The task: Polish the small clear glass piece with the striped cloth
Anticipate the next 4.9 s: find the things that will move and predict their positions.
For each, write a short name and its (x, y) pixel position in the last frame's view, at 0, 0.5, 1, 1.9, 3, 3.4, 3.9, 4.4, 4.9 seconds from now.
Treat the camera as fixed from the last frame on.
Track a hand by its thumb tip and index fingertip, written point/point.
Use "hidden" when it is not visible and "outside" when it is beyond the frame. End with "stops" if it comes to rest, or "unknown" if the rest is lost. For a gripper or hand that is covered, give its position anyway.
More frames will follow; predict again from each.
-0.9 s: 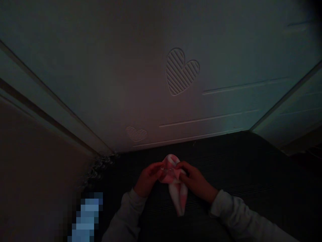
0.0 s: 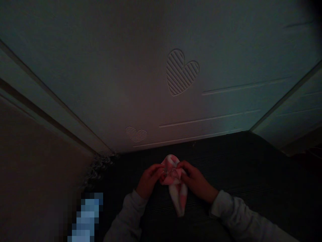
left hand: (165, 169)/(165, 168) (164, 171)/(165, 166) (162, 167)/(164, 165) (164, 173)/(165, 166) (164, 170)/(164, 168) (164, 172)/(164, 167) (164, 172)/(165, 167) (163, 171)/(164, 165) (162, 162)/(165, 166)

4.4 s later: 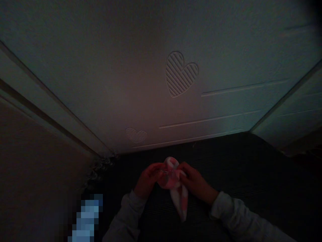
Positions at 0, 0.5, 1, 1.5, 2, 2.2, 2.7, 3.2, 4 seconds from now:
small clear stemmed glass: (170, 174) (169, 171) (171, 140) (167, 140) (172, 143) (172, 148) (174, 156) (176, 158) (164, 161)
pink and white striped cloth: (176, 185) (174, 183) (182, 158) (180, 154) (186, 158) (188, 163) (193, 171) (196, 169) (184, 170)
left hand: (163, 172)/(163, 166) (161, 163)/(164, 167) (155, 129)/(158, 129) unknown
right hand: (178, 174)/(176, 175) (177, 171)/(175, 170) (181, 136)/(170, 134) (181, 141)/(167, 140) (184, 142)/(174, 143) (182, 146)/(177, 147) (191, 154)/(182, 157) (197, 154)/(187, 157) (189, 158)/(168, 157)

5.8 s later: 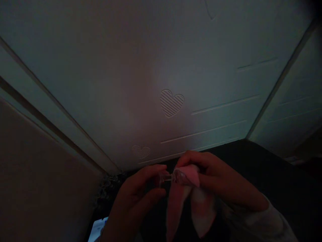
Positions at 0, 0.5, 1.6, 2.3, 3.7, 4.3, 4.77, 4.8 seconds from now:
small clear stemmed glass: (174, 177) (180, 183) (175, 183) (172, 180) (171, 169) stops
pink and white striped cloth: (190, 193) (199, 201) (192, 193) (189, 189) (187, 183) (185, 182) stops
left hand: (165, 188)/(164, 170) (168, 202)/(170, 185) (162, 192)/(166, 178) (159, 181)/(161, 171) (153, 169)/(151, 155) (158, 171)/(162, 162) stops
right hand: (181, 177)/(177, 178) (183, 184)/(186, 180) (183, 183)/(183, 179) (182, 178)/(182, 176) (178, 169)/(175, 168) (180, 171)/(176, 169) stops

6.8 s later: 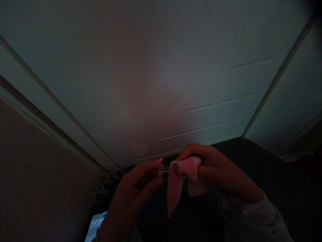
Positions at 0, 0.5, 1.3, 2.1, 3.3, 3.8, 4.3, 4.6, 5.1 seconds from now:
pink and white striped cloth: (185, 176) (182, 175) (180, 172) (184, 185) (182, 177) (180, 174) stops
left hand: (161, 178)/(162, 163) (160, 171)/(163, 159) (158, 174)/(165, 172) (158, 181)/(161, 184) (160, 173)/(161, 161) (155, 160)/(161, 159) (162, 168)/(160, 153) (163, 174)/(163, 160) (155, 161)/(160, 161)
right hand: (184, 170)/(181, 169) (183, 169)/(179, 167) (183, 166)/(177, 164) (177, 171)/(177, 173) (178, 168)/(173, 170) (179, 166)/(174, 168) (183, 166)/(176, 166) (181, 167)/(176, 166) (184, 168)/(178, 167)

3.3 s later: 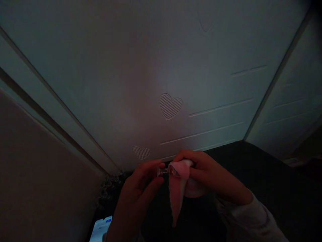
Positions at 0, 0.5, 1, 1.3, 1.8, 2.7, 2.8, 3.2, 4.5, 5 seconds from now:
small clear stemmed glass: (171, 171) (170, 170) (171, 169) (171, 171) (172, 172) (172, 171) (172, 172) (172, 171) (174, 177) (174, 177)
left hand: (161, 176)/(162, 164) (157, 163)/(162, 163) (164, 171)/(161, 157) (164, 177)/(164, 164) (157, 164)/(161, 165) (164, 167)/(166, 171) (163, 166)/(167, 177) (162, 165)/(162, 187) (166, 188)/(166, 177) (168, 189)/(167, 177)
right hand: (178, 171)/(174, 173) (180, 169)/(175, 171) (183, 169)/(176, 169) (182, 170)/(177, 170) (184, 171)/(179, 171) (185, 172)/(180, 172) (186, 171)/(180, 172) (186, 171)/(180, 173) (186, 178)/(178, 177) (185, 175)/(181, 174)

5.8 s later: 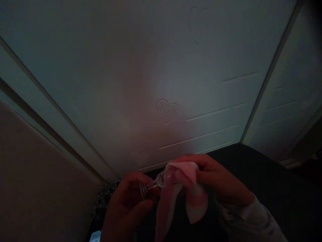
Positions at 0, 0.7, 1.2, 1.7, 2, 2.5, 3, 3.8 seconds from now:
small clear stemmed glass: (159, 182) (163, 160) (163, 161) (166, 162) (168, 164) (162, 168) (154, 170) (153, 174)
pink and white striped cloth: (183, 188) (182, 182) (182, 173) (177, 176) (178, 179) (181, 197) (176, 200) (177, 205)
left hand: (154, 196)/(150, 184) (164, 175)/(163, 168) (164, 176)/(162, 170) (166, 173)/(168, 167) (169, 175)/(170, 165) (152, 177)/(152, 169) (153, 176)/(155, 178) (152, 177)/(148, 165)
right hand: (180, 176)/(170, 169) (171, 161)/(160, 172) (178, 145)/(173, 156) (172, 152)/(166, 157) (173, 156)/(165, 157) (168, 166)/(158, 175) (160, 187)/(153, 171) (158, 173)/(163, 175)

